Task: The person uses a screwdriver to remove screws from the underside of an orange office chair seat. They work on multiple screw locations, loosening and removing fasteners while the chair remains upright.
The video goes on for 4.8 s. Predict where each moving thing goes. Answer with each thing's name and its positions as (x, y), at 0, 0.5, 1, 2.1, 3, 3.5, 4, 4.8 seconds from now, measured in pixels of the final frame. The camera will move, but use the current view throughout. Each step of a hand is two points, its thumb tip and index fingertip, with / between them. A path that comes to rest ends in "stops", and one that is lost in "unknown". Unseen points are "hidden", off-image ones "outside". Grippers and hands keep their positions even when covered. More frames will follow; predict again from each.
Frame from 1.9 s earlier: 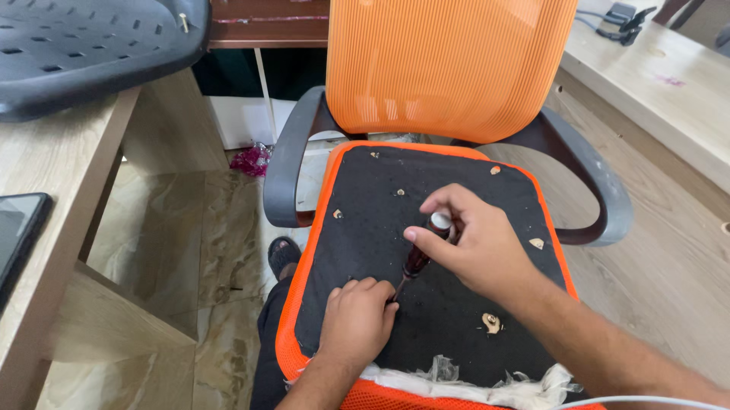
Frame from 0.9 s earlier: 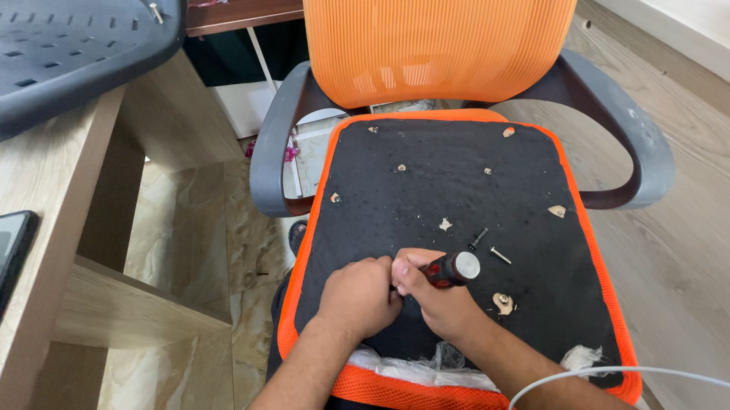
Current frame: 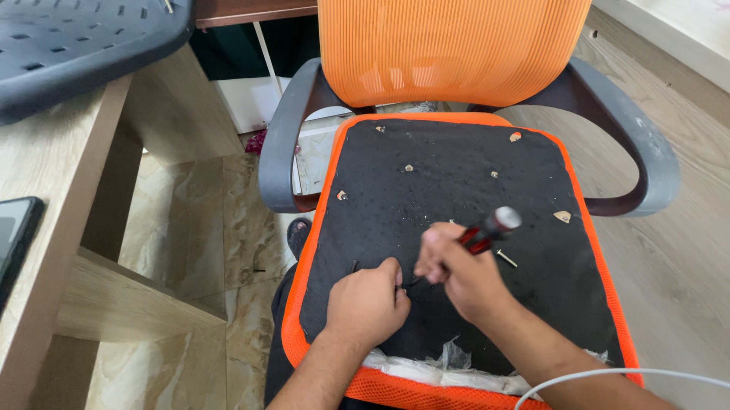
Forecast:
red and black screwdriver: (465, 245) (571, 261) (575, 276) (585, 263) (576, 239) (507, 198) (513, 194) (518, 196)
left hand: (401, 292)/(394, 284) (489, 327)/(488, 270) (484, 329)/(493, 284) (503, 307)/(501, 290) (462, 275)/(452, 245) (444, 234)/(446, 229) stops
right hand: (431, 234)/(440, 260) (552, 248)/(540, 255) (584, 252)/(551, 264) (556, 270)/(572, 247) (562, 239)/(563, 220) (483, 204)/(492, 190) (489, 191)/(495, 179) (506, 205)/(506, 183)

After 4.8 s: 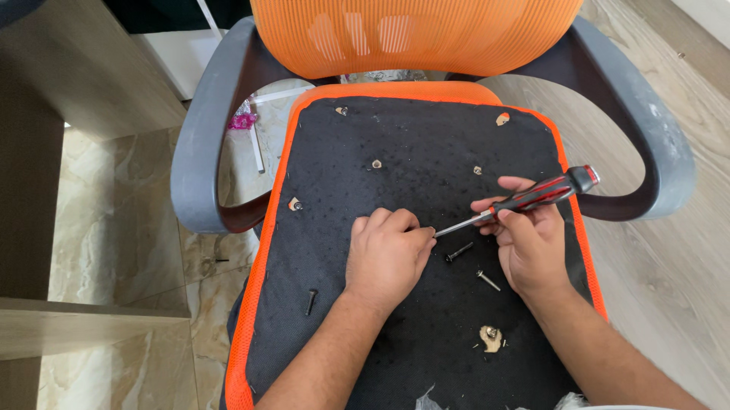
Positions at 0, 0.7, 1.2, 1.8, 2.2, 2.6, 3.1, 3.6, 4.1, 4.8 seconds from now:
red and black screwdriver: (520, 202) (525, 201) (529, 210) (529, 211) (529, 211) (528, 211) (526, 211) (524, 210) (532, 214) (532, 211)
right hand: (505, 213)/(506, 185) (500, 211)/(526, 192) (506, 207)/(531, 186) (512, 207)/(544, 183) (507, 213)/(544, 184) (509, 216)/(547, 185) (513, 218)/(544, 187) (515, 221)/(533, 185) (524, 221)/(530, 183) (514, 210)/(526, 192)

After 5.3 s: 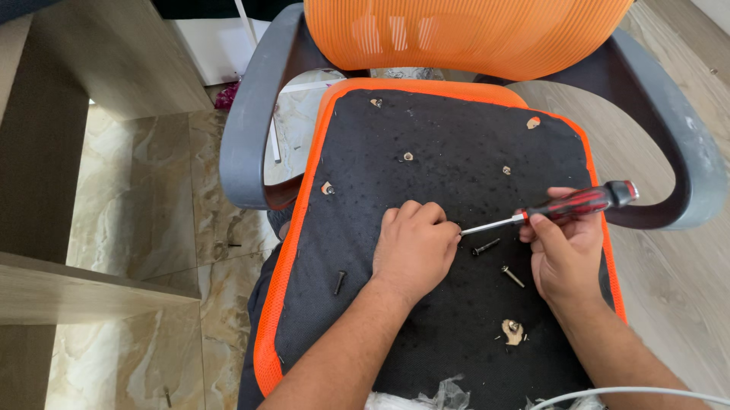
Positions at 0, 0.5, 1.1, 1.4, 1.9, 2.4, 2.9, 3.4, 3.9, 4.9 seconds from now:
red and black screwdriver: (552, 211) (551, 212) (554, 219) (552, 217) (554, 218) (551, 218) (542, 206) (535, 198) (527, 188) (564, 253)
left hand: (456, 239)/(457, 238) (456, 240)/(456, 233) (455, 240)/(454, 239) (455, 240)/(455, 238) (454, 240)/(453, 238) (459, 247)/(450, 237) (458, 248)/(452, 244) (459, 248)/(446, 244) (459, 248)/(448, 248) (456, 261)/(453, 244)
right hand: (535, 218)/(555, 191) (537, 216)/(570, 189) (537, 216)/(574, 194) (542, 223)/(575, 193) (545, 227)/(580, 194) (535, 215)/(573, 197) (517, 204)/(553, 185) (511, 198)/(543, 179) (503, 193)/(534, 174) (563, 205)/(568, 212)

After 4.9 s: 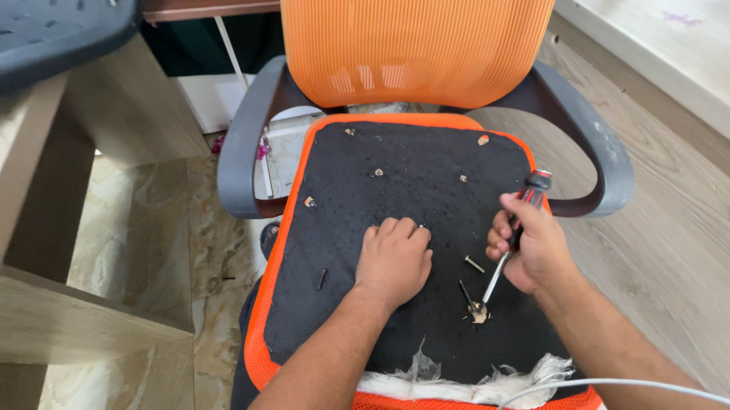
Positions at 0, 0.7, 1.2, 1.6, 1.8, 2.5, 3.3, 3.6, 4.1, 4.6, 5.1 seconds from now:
red and black screwdriver: (513, 238) (520, 242) (548, 243) (554, 260) (551, 267) (610, 261) (599, 228) (557, 225) (504, 203) (487, 204) (494, 209)
black screw: (465, 293) (465, 293) hidden hidden hidden hidden hidden (461, 259) (440, 243) (421, 229) (421, 229)
left hand: (427, 255)/(424, 241) (454, 315)/(442, 255) (459, 287)/(456, 284) (456, 284)/(455, 281) (459, 305)/(462, 305) (489, 336)/(479, 304) (471, 282)/(457, 277) (454, 267)/(446, 265) (414, 241)/(425, 235) (420, 234)/(413, 236) (422, 235)/(413, 239)
right hand: (507, 198)/(512, 204) (529, 195)/(525, 219) (585, 204)/(560, 222) (590, 219)/(566, 235) (599, 222)/(563, 239) (661, 228)/(630, 219) (629, 217)/(641, 204) (585, 213)/(596, 199) (524, 189)/(536, 179) (488, 188)/(514, 184) (505, 194)/(532, 184)

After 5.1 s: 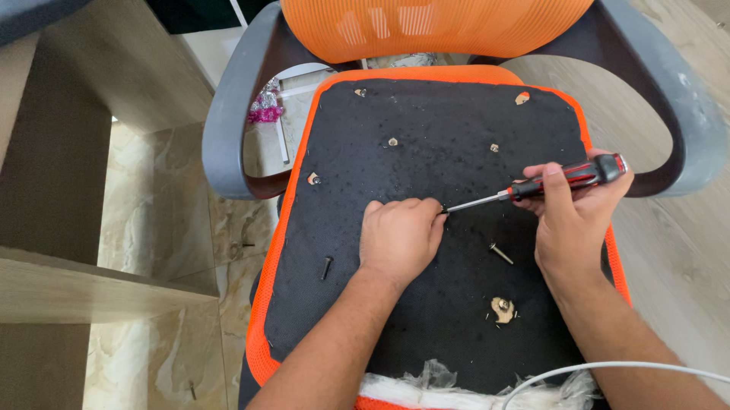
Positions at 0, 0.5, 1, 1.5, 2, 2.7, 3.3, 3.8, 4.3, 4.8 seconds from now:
red and black screwdriver: (536, 187) (538, 194) (540, 193) (544, 194) (545, 193) (546, 195) (546, 196) (547, 197) (547, 193) (505, 149)
left hand: (444, 218)/(433, 223) (441, 218)/(432, 223) (442, 223)/(440, 210) (445, 228)/(442, 207) (445, 227)/(442, 210) (447, 228)/(442, 212) (448, 230)/(441, 207) (448, 231)/(441, 206) (446, 229)/(441, 213) (373, 188)/(361, 184)
right hand: (552, 169)/(590, 155) (545, 184)/(595, 161) (545, 184)/(593, 168) (551, 183)/(599, 167) (553, 196)/(601, 164) (552, 193)/(598, 172) (544, 185)/(596, 175) (549, 191)/(598, 174) (552, 195)/(602, 169) (511, 147)/(551, 125)

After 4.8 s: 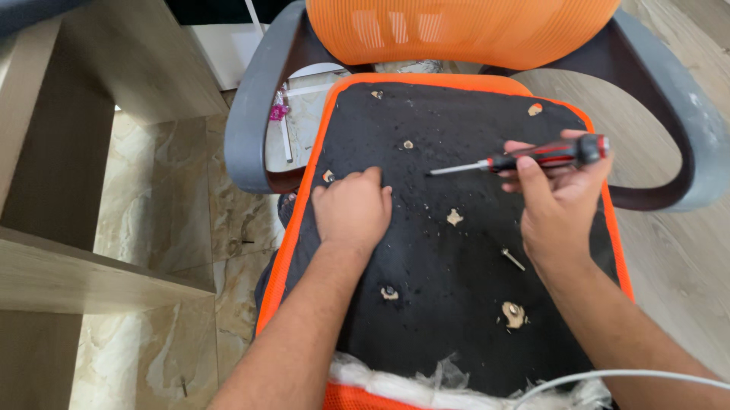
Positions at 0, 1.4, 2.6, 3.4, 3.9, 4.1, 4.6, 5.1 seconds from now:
red and black screwdriver: (520, 161) (380, 132) (359, 118) (342, 103) (344, 106) (342, 104) (343, 108) (351, 102)
left hand: (386, 192)/(374, 187) (342, 174)/(337, 177) stops
right hand: (527, 159)/(568, 141) (384, 135)/(404, 97) (350, 117)/(376, 81) (336, 106)/(346, 59) (339, 104)/(339, 60) (333, 99)/(349, 57) (356, 101)/(346, 39) (363, 88)/(370, 34)

